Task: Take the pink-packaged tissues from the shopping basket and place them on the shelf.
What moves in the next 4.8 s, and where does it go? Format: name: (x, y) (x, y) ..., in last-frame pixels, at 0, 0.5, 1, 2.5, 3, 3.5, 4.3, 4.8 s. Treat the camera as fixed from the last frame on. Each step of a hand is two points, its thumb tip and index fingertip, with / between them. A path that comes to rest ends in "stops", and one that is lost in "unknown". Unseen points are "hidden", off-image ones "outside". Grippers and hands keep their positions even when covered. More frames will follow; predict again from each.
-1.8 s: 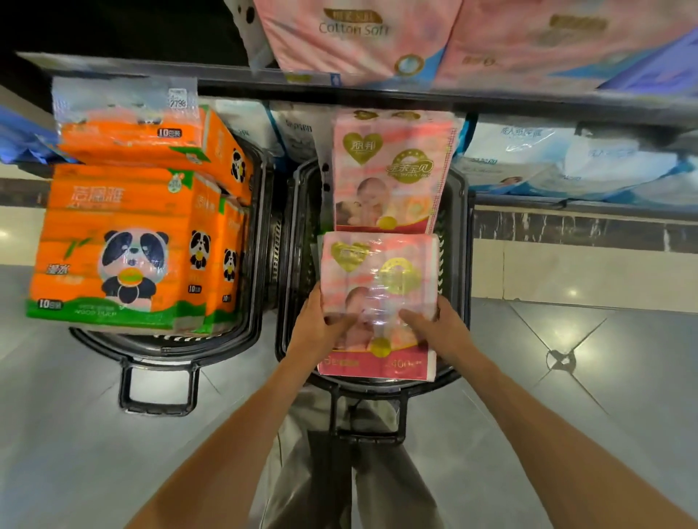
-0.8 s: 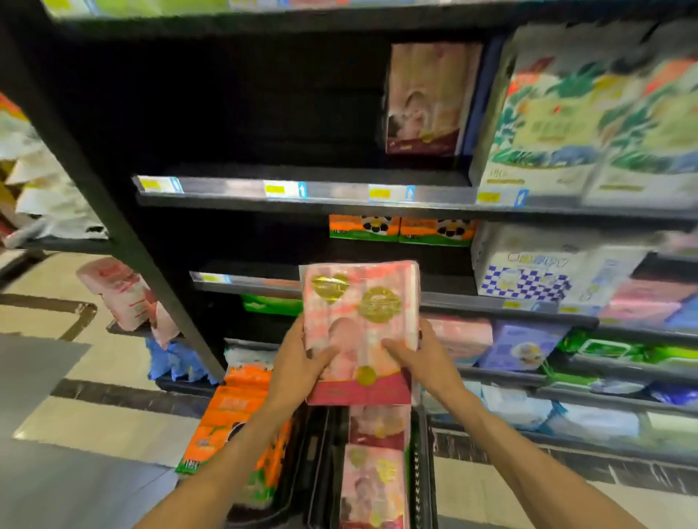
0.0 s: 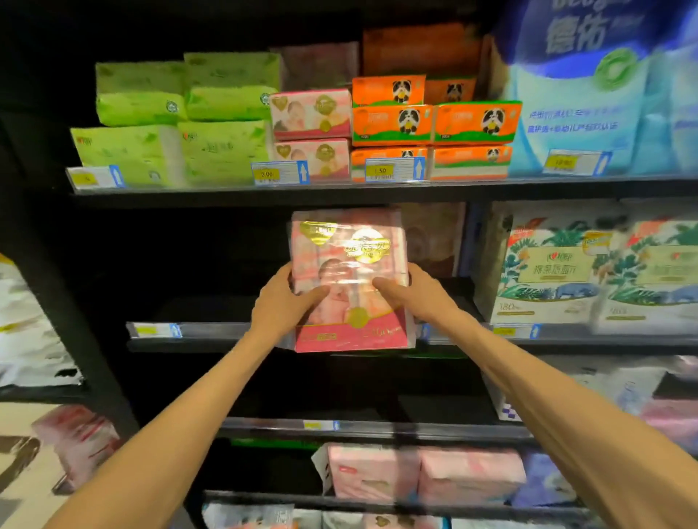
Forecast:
pink tissue pack with baby picture: (349, 280) (331, 249) (339, 244) (348, 236) stops
pink tissue pack with baby picture: (401, 522) (401, 522) (401, 522) (401, 522) (401, 522) (401, 522) outside outside
left hand: (331, 286)/(310, 267) (306, 256)/(292, 240) (327, 272)/(303, 245) (322, 281)/(310, 254) (372, 407)/(355, 363) outside outside outside
right hand: (374, 278)/(388, 274) (374, 262)/(378, 267) (356, 249)/(382, 231) (373, 295)/(373, 259) (404, 418)/(407, 359) outside outside outside

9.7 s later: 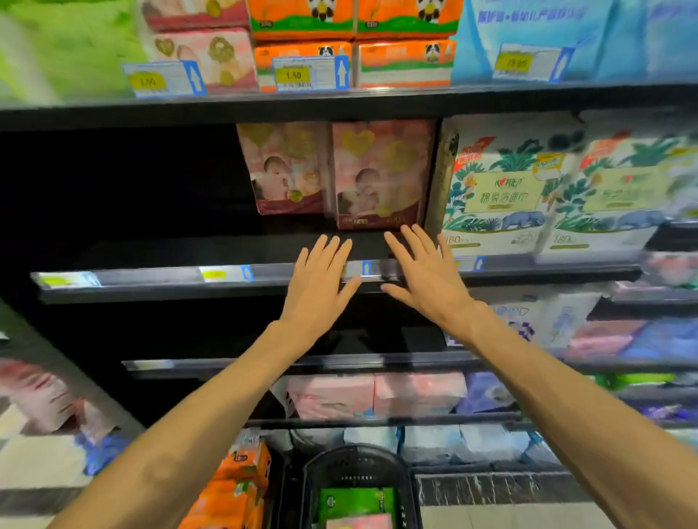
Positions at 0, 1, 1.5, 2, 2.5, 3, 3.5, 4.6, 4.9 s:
pink tissue pack with baby picture: (359, 522) (359, 522) outside outside outside (342, 506) (321, 440) (246, 188) (252, 180)
left hand: (359, 275)/(346, 239) (351, 527)/(337, 502) outside outside outside (337, 495)/(313, 473) (308, 409)/(275, 378) (232, 171)/(211, 185) (235, 188)/(219, 194)
right hand: (383, 285)/(393, 233) outside/(384, 490) outside outside outside (362, 493)/(377, 474) (349, 409)/(379, 378) (277, 166)/(322, 184) (295, 184)/(315, 198)

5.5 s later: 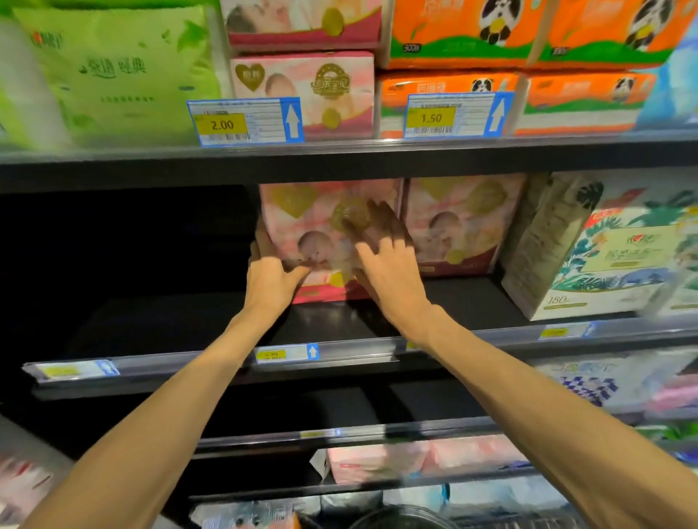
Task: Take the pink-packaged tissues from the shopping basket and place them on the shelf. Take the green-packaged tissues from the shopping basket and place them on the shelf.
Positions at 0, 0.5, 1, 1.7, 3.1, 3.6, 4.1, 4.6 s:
pink tissue pack with baby picture: (330, 238) (336, 230) (338, 227) (343, 231) stops
left hand: (305, 271)/(283, 288) (320, 247)/(278, 211) (321, 245)/(281, 219) (333, 377)/(302, 321) outside outside outside outside
right hand: (375, 294)/(372, 262) (389, 249)/(361, 207) (381, 259)/(362, 212) (392, 391)/(395, 310) outside outside outside outside

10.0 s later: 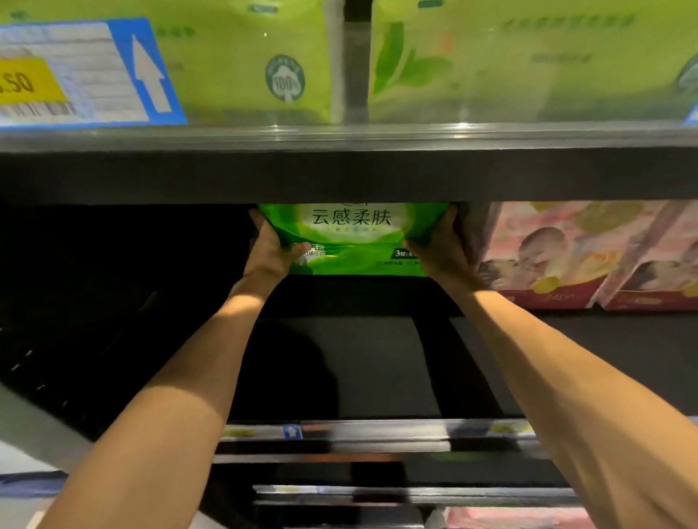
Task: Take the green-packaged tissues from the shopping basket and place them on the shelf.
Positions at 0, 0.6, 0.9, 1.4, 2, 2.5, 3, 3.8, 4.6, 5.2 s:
green tissue pack: (352, 226) (356, 218) (358, 219) (370, 247) (370, 247) (370, 247) hidden hidden hidden hidden
left hand: (306, 250)/(267, 214) (319, 261)/(255, 223) (326, 308)/(282, 266) (373, 497)/(340, 398) outside outside outside unknown
right hand: (406, 244)/(448, 205) (397, 240)/(448, 215) (378, 252)/(437, 220) (459, 462)/(472, 351) outside outside outside outside outside outside

